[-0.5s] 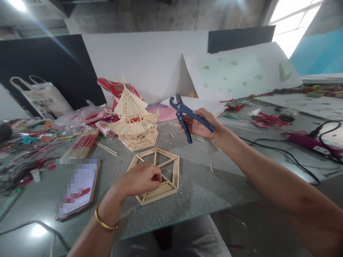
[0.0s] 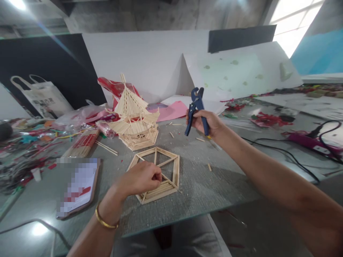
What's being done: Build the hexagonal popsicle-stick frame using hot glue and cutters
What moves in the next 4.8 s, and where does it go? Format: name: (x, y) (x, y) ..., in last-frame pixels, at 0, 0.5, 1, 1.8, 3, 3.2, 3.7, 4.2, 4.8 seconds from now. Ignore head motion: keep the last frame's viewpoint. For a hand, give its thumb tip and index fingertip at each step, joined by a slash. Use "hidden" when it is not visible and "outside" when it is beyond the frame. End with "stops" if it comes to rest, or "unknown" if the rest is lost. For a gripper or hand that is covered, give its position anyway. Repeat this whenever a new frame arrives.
blue-handled cutters: (197, 109) (194, 113) (190, 121) (191, 136) (182, 157) (182, 156) (179, 155) (179, 153) (173, 150)
left hand: (156, 182)/(159, 187) (156, 182)/(159, 187) (157, 182)/(159, 187) (156, 182)/(159, 186) (157, 160)/(158, 162) (156, 160)/(158, 160) (155, 159)/(157, 160) (153, 157)/(155, 159) (149, 152)/(151, 153)
right hand: (195, 116)/(190, 110) (185, 116)/(188, 118) (178, 124)/(185, 128) (183, 142)/(188, 143) (183, 169)/(190, 162) (182, 168)/(190, 163) (181, 166)/(190, 162) (181, 165)/(189, 159) (178, 158)/(185, 155)

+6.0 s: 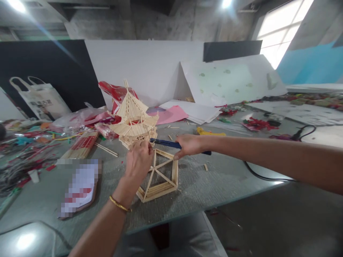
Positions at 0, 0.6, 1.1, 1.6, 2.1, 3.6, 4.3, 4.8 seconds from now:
blue-handled cutters: (174, 145) (175, 142) (175, 140) (175, 140) (175, 139) (172, 138) (173, 142) (175, 138)
left hand: (148, 147)/(149, 148) (150, 143)/(151, 144) (150, 142)/(152, 143) (150, 142)/(151, 143) (152, 142)/(153, 142) (152, 141)/(152, 144) (154, 143)/(154, 147) (158, 142)/(156, 146)
right hand: (173, 159)/(180, 153) (175, 151)/(183, 152) (175, 149)/(183, 150) (174, 149)/(182, 150) (175, 147)/(179, 144) (170, 149)/(180, 149) (176, 148)/(181, 146) (177, 147)/(184, 147)

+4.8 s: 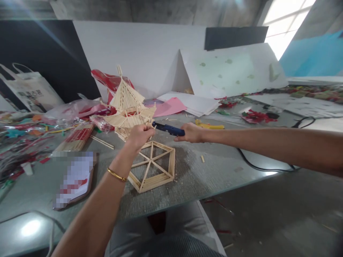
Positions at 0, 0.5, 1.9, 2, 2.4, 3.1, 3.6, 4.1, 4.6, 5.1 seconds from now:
blue-handled cutters: (173, 130) hidden (168, 128) stops
short wooden stick: hidden (159, 155) (158, 173) (158, 173) stops
left hand: (155, 134)/(153, 138) (155, 157)/(154, 160) (157, 174)/(158, 175) (157, 174)/(158, 175) (158, 174)/(158, 175) (156, 172)/(158, 176) stops

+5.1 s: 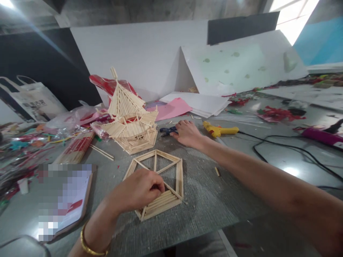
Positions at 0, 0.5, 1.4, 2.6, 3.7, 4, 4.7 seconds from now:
left hand: (157, 192)/(164, 198) (156, 192)/(165, 199) (156, 190)/(161, 191) (132, 160)/(133, 164) (114, 138)/(118, 141) (109, 143)/(118, 145) (113, 138)/(120, 140)
right hand: (171, 133)/(177, 130) (166, 142)/(170, 143) (166, 146)/(169, 147) (169, 150)/(172, 150) (170, 141)/(168, 137) (178, 147)/(176, 144) (187, 162)/(189, 162)

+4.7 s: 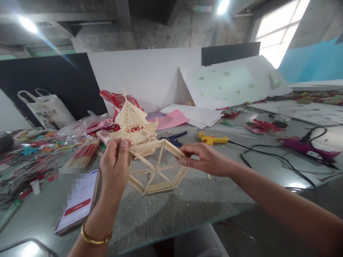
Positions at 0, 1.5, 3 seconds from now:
hexagonal wooden stick frame: (156, 168) (148, 170) (145, 165)
right hand: (179, 161)/(182, 163) (162, 151)/(162, 154) (166, 157)/(167, 155)

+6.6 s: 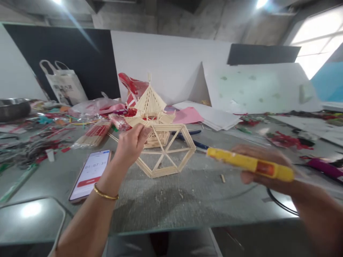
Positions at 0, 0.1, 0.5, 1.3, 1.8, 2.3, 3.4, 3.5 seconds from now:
hexagonal wooden stick frame: (163, 151) (165, 152) (165, 152) (165, 152) (166, 152) (162, 154) (169, 167) (170, 167)
yellow hot glue gun: (251, 163) (228, 179) (193, 181) (234, 150) (230, 163) hidden (236, 151) hidden
left hand: (149, 130)/(143, 141) (150, 130)/(144, 141) (149, 130)/(144, 141) (149, 130)/(144, 140) (150, 130)/(144, 141) (146, 133)/(144, 141) (156, 140)/(152, 150) (156, 139)/(152, 148)
right hand: (237, 175)/(231, 161) (221, 190)/(219, 179) (192, 196)/(194, 184) (235, 155)/(236, 153) (231, 165)/(228, 163) unknown

